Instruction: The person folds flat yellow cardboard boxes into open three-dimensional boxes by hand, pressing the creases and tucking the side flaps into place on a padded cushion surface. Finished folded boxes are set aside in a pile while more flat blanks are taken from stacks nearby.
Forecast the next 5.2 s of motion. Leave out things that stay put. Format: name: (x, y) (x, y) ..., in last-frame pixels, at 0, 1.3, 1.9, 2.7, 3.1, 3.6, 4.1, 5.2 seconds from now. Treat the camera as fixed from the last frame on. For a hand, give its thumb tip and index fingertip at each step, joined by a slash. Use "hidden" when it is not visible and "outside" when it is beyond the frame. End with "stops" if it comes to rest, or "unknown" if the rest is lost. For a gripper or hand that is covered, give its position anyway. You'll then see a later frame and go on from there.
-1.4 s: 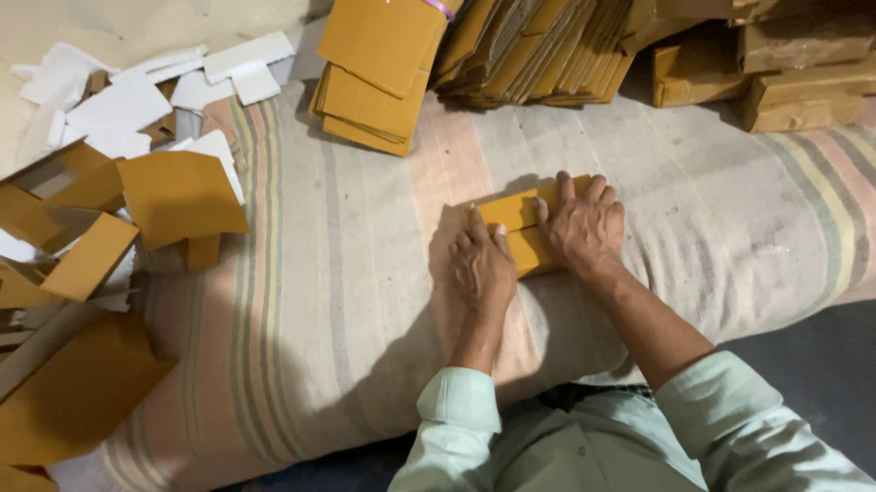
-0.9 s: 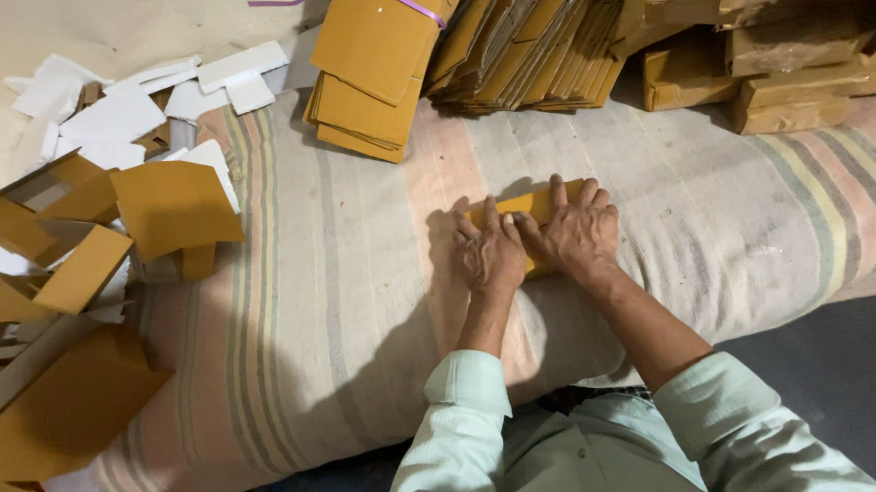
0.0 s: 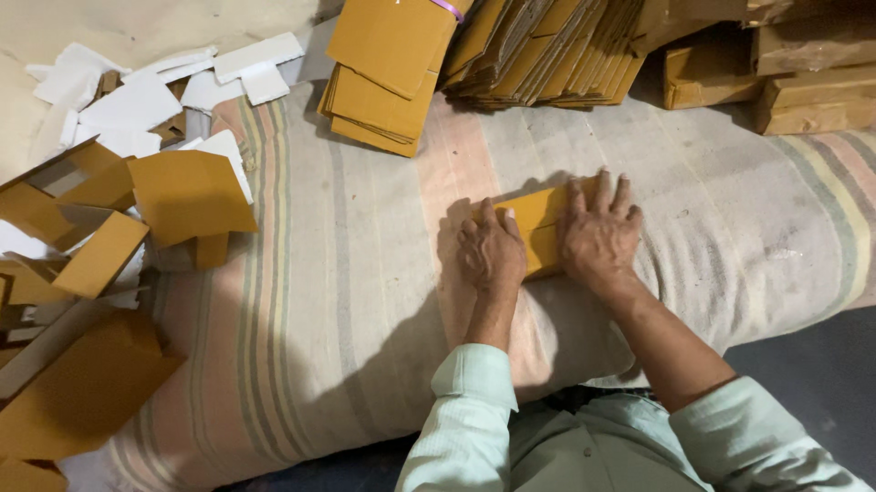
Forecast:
left hand: (512, 211)/(484, 199) (499, 198)/(480, 204) (529, 198)/(494, 205) (509, 203)/(496, 207) (508, 201)/(492, 208) (526, 220)/(493, 198) (518, 221)/(491, 200) (515, 212)/(486, 207)
right hand: (563, 212)/(578, 176) (552, 195)/(570, 189) (538, 198)/(570, 183) (560, 193)/(569, 184) (538, 202)/(570, 176) (541, 209)/(569, 173) (551, 214)/(569, 178) (540, 206)/(576, 190)

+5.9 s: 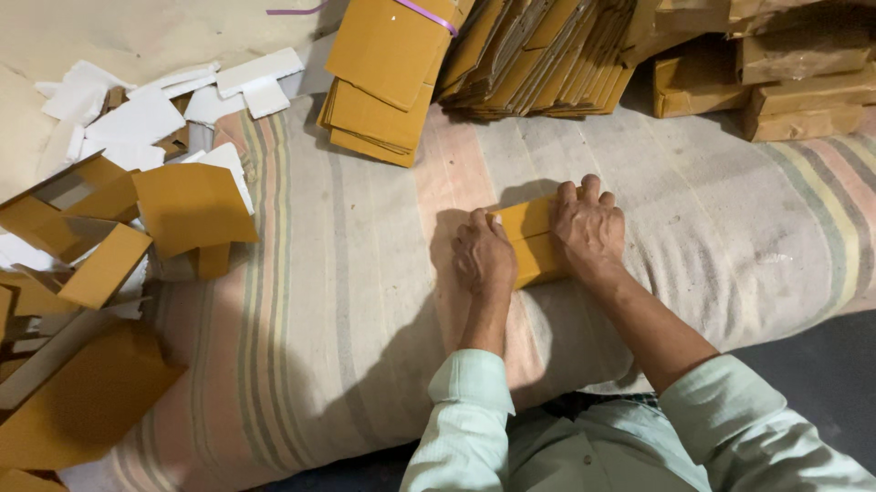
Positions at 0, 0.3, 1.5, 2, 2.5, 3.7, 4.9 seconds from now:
yellow cardboard box: (542, 239) (541, 239) (550, 241) (544, 239) (545, 228) (109, 193) (109, 193)
left hand: (502, 220)/(482, 213) (508, 220)/(482, 213) (517, 266)/(508, 218) (538, 290)/(508, 226) (520, 278)/(511, 215) (421, 273)/(396, 248) (469, 102)/(451, 78)
right hand: (548, 203)/(570, 194) (547, 203)/(567, 195) (517, 267)/(519, 223) (543, 270)/(568, 204) (562, 269)/(567, 209) (603, 298)/(607, 258) (575, 317)/(577, 289)

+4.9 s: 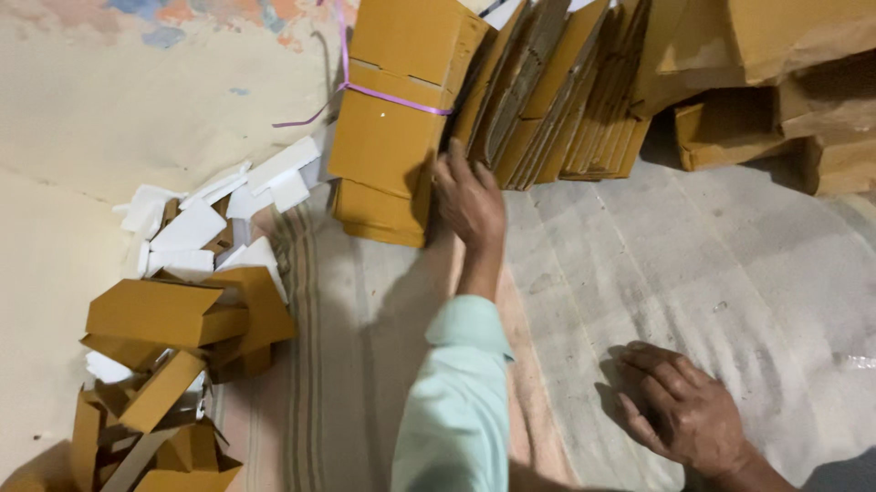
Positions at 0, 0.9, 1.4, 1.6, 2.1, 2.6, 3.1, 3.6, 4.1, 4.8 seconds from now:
yellow cardboard box: hidden (614, 293) (584, 285) (576, 279) (579, 295) (574, 301) (573, 304) (568, 266) (565, 260) (593, 250)
left hand: (478, 166)/(456, 146) (512, 367)/(512, 349) (451, 338)/(470, 323) (439, 326)/(459, 299) (476, 304)/(455, 298) (482, 307)/(438, 303) (557, 306)/(540, 289) (582, 294)/(573, 286) (612, 293)/(607, 289) (647, 283)/(609, 271)
right hand: (623, 395)/(620, 363) (679, 364)/(734, 305) (690, 235)/(682, 201) (699, 244)/(683, 226) (648, 245)/(656, 229) (584, 267)/(586, 259) (570, 268)/(571, 255) (567, 200)/(560, 189) (525, 185)/(517, 185) (661, 216)/(696, 168)

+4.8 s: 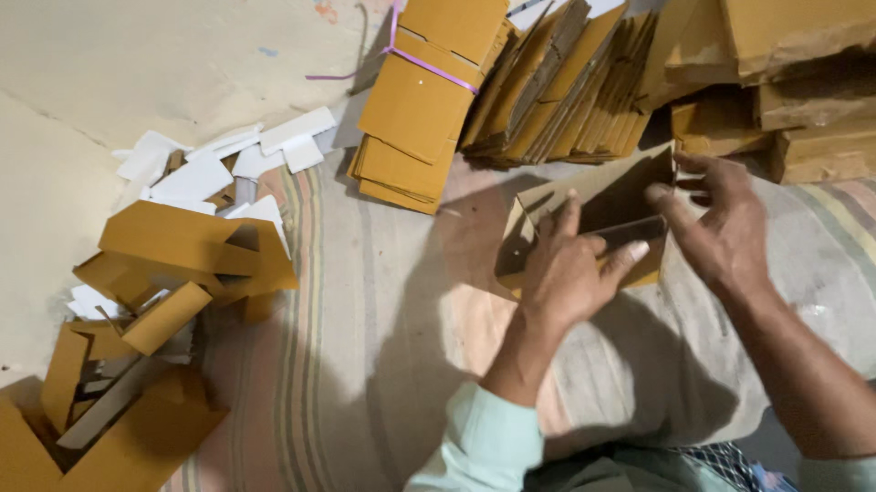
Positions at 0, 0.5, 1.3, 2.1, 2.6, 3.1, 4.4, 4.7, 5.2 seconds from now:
yellow cardboard box: (591, 225) (586, 236) (583, 234) (581, 236) (576, 236) (578, 233) (572, 235) (581, 229) (578, 240)
left hand: (638, 254)/(601, 250) (575, 228)/(537, 202) (567, 226)/(533, 195) (542, 263)/(515, 239) (542, 265)/(526, 238) (547, 270)/(528, 238) (529, 258)/(525, 232) (530, 251)/(528, 232) (552, 226)/(531, 170)
right hand: (655, 196)/(685, 159) (649, 209)/(652, 165) (618, 265)/(608, 213) (641, 259)/(630, 228) (637, 251)/(624, 233) (637, 260)/(631, 224) (636, 243)/(613, 210) (548, 261)/(549, 221) (595, 218)/(599, 166)

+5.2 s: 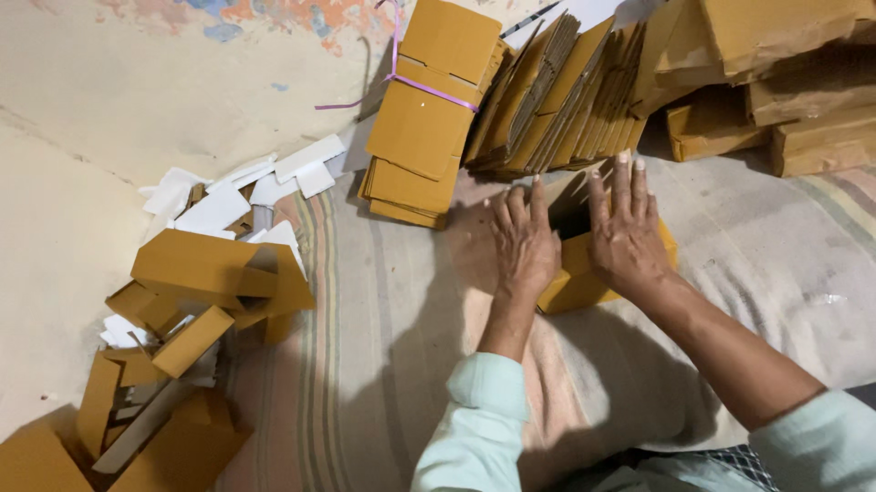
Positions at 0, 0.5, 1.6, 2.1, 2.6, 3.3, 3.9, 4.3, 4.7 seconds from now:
yellow cardboard box: (586, 246) (585, 253) (591, 249) (588, 254) (584, 260) (596, 259) (599, 258) (602, 262) (601, 277)
left hand: (559, 233)/(534, 180) (564, 231)/(538, 195) (523, 246)/(495, 229) (525, 251)/(514, 249) (523, 252)/(505, 239) (552, 219)/(538, 220) (574, 220)/(551, 211) (572, 226)/(541, 232) (572, 239)/(537, 248)
right hand: (601, 223)/(601, 172) (576, 235)/(589, 171) (530, 238)/(537, 203) (547, 221)/(558, 190) (580, 210)/(592, 176) (598, 211)/(620, 201) (609, 210)/(631, 192) (602, 213)/(628, 195) (609, 240)/(616, 212)

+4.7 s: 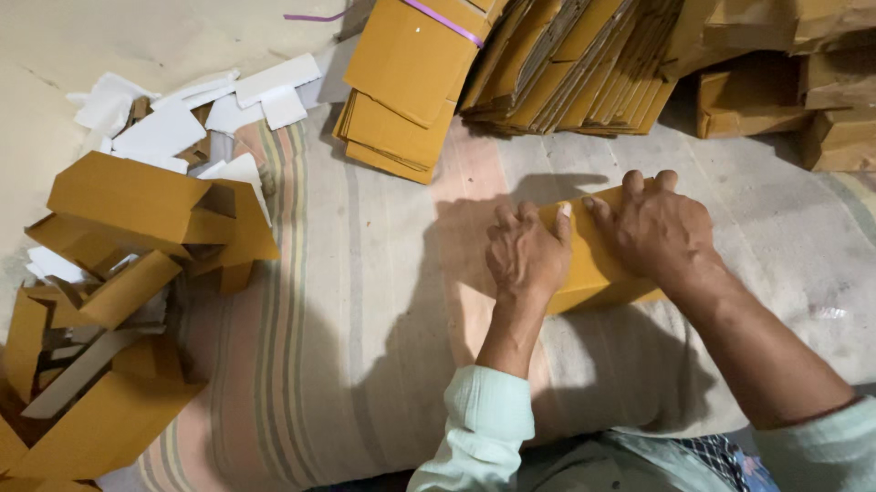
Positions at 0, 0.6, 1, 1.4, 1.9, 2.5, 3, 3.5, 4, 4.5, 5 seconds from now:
left hand: (568, 210)/(528, 215) (556, 221)/(539, 225) (553, 220)/(535, 224) (547, 219)/(531, 222) (522, 219)/(510, 214) (566, 205)/(568, 195) (582, 206)/(577, 194) (601, 252)/(569, 213) (575, 296)/(554, 207) (581, 280)/(564, 207) (569, 302)/(526, 220)
right hand: (606, 215)/(617, 183) (564, 222)/(595, 209) (581, 210)/(598, 172) (610, 198)/(623, 160) (531, 222)/(544, 185) (581, 206)/(593, 199) (604, 194)/(617, 197) (593, 201)/(613, 192) (566, 297)/(570, 208) (614, 303)/(628, 192) (625, 300)/(621, 196)

